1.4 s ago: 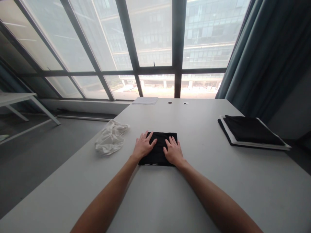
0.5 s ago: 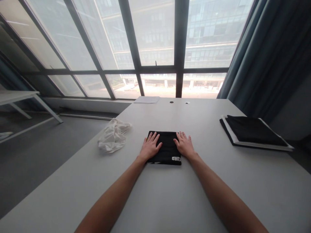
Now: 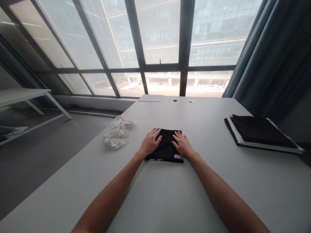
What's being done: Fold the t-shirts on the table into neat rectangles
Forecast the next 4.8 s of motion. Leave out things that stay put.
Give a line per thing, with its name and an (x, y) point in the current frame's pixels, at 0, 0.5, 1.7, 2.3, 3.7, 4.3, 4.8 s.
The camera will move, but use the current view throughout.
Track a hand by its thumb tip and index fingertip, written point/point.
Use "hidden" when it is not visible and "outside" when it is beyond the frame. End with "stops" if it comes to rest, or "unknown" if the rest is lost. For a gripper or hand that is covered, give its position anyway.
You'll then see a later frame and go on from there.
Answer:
black folded t-shirt with white print: (166, 145) (165, 144) (165, 144) (175, 157) (188, 164) (246, 151) (287, 144)
left hand: (162, 138)/(162, 131) (179, 160)/(179, 147) (180, 162)/(183, 162) (154, 169)/(161, 167) (182, 160)/(185, 151) (218, 155)/(217, 149) (257, 145)/(241, 134)
right hand: (173, 141)/(172, 134) (180, 135)/(176, 131) (179, 133)/(179, 132) (189, 165)/(195, 171) (200, 153)/(200, 153) (251, 137)/(247, 134) (304, 126)/(300, 122)

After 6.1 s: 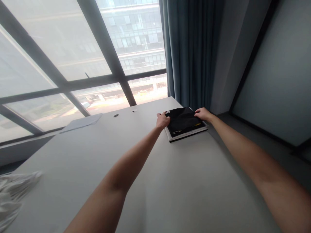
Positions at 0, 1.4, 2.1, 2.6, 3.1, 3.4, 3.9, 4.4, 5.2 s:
white t-shirt: (12, 194) (12, 194) (12, 194) (12, 194) (12, 194) (12, 194) (12, 194) (31, 191) (106, 165)
left hand: (171, 117)/(168, 111) (141, 145)/(141, 137) (122, 175)/(125, 164) (122, 175)/(125, 164) (122, 174)/(126, 164) (121, 175)/(125, 164) (18, 189)/(12, 185) (42, 187)/(34, 184) (100, 170)/(104, 165)
right hand: (194, 115)/(193, 112) (146, 149)/(144, 144) unknown

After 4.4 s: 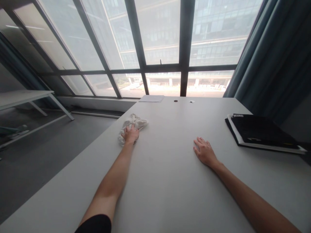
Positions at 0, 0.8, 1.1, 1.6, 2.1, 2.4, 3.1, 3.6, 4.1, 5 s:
white t-shirt: (132, 128) (177, 134) (178, 138) (187, 142) (185, 146) (181, 152) (179, 149) (178, 152) (177, 153) (179, 142)
left hand: (138, 129)/(134, 125) (174, 136)/(175, 133) (178, 136)/(177, 132) (182, 142)/(184, 142) (181, 138)/(181, 138) (181, 139)/(180, 133) (172, 134)/(178, 127) (173, 134)/(171, 135) (172, 142)/(178, 136) (157, 127)/(159, 125)
right hand: (195, 147)/(194, 141) (191, 148)/(189, 143) (189, 156)/(184, 151) (197, 145)/(193, 137) (202, 145)/(196, 143) (195, 150)/(187, 145) (193, 152)/(187, 155) (188, 153)/(185, 155) (184, 163)/(180, 157) (198, 142)/(198, 147)

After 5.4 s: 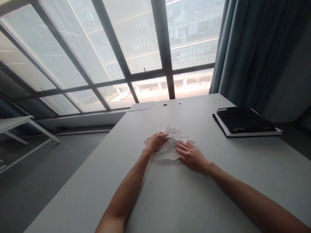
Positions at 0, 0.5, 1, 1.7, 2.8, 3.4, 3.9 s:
white t-shirt: (171, 145) (166, 142) (169, 138) (175, 137) (178, 141) (179, 152) (198, 169)
left hand: (166, 139)/(169, 135) (145, 127)/(146, 125) (139, 134)/(137, 129) (146, 134)/(148, 132) (174, 157)/(168, 146) (162, 154)/(164, 152) (172, 162)/(174, 161)
right hand: (180, 157)/(176, 150) (189, 147)/(186, 142) (194, 140)/(193, 137) (194, 141)/(194, 140) (185, 154)/(180, 145) (194, 157)/(189, 158) (258, 173)/(254, 174)

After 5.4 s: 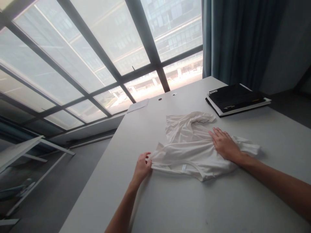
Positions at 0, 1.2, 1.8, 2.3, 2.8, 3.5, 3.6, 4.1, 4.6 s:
white t-shirt: (192, 146) (189, 150) (188, 152) (183, 154) (184, 153) (182, 149) (181, 149) stops
left hand: (150, 159)/(151, 153) (139, 153)/(139, 147) (168, 143)/(165, 136) (164, 125)/(165, 124) (156, 119)/(155, 116) (147, 111)/(147, 111) (147, 110)/(147, 110) (148, 108)/(149, 108) (146, 107)/(145, 108)
right hand: (214, 139)/(209, 132) (213, 141)/(207, 134) (212, 153)/(207, 143) (188, 123)/(188, 123) (195, 114)/(197, 112) (189, 95)/(189, 94) (189, 93)/(188, 92) (187, 97)/(191, 99) (188, 94)/(190, 95)

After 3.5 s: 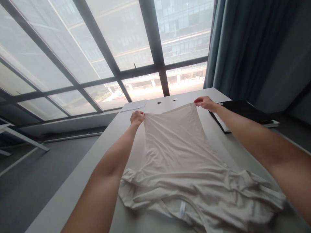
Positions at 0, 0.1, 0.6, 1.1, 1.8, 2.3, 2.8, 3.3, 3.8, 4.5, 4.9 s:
white t-shirt: (180, 165) (179, 165) (180, 165) (180, 164) (181, 162) (181, 162) (181, 164) (182, 164) (183, 163) (180, 163) (183, 171)
left hand: (145, 115)/(145, 115) (144, 114)/(144, 114) (147, 112)/(148, 112) (145, 111)/(144, 112) (142, 112)/(139, 114) (152, 115)/(150, 112) (163, 129)/(161, 125) (160, 124)/(160, 122) (160, 123)/(158, 119) (156, 182)/(160, 168) (157, 210)/(164, 199)
right hand: (194, 105)/(194, 103) (195, 103)/(194, 101) (192, 106)/(196, 109) (194, 104)/(196, 105) (198, 102)/(199, 101) (195, 108)/(194, 106) (188, 126)/(192, 121) (189, 118)/(189, 118) (190, 116)/(191, 114) (205, 174)/(197, 160) (223, 204)/(212, 194)

